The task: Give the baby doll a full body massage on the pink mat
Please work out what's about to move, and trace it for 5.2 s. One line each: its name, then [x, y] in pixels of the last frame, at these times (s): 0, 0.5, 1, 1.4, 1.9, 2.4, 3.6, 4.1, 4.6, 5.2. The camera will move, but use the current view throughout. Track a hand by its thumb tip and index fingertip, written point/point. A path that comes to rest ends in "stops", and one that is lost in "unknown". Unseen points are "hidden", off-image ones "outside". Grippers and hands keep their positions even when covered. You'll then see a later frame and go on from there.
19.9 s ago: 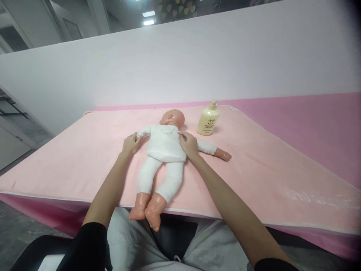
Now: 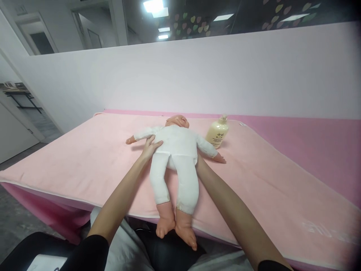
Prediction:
baby doll in white outfit: hidden [177, 148] [170, 145] stops

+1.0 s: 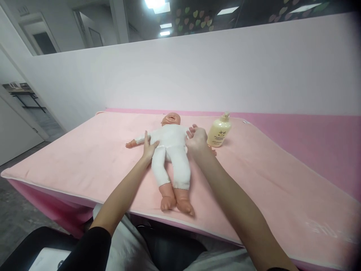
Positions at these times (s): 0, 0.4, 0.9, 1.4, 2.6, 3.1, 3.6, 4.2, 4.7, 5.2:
left hand: [160, 141]/[147, 131] [161, 142]/[158, 135] stops
right hand: [189, 124]/[184, 118] [173, 136]/[170, 131] [178, 137]/[175, 133] [178, 137]/[175, 133] [178, 137]/[175, 133] [181, 138]/[178, 134] [186, 141]/[182, 137] stops

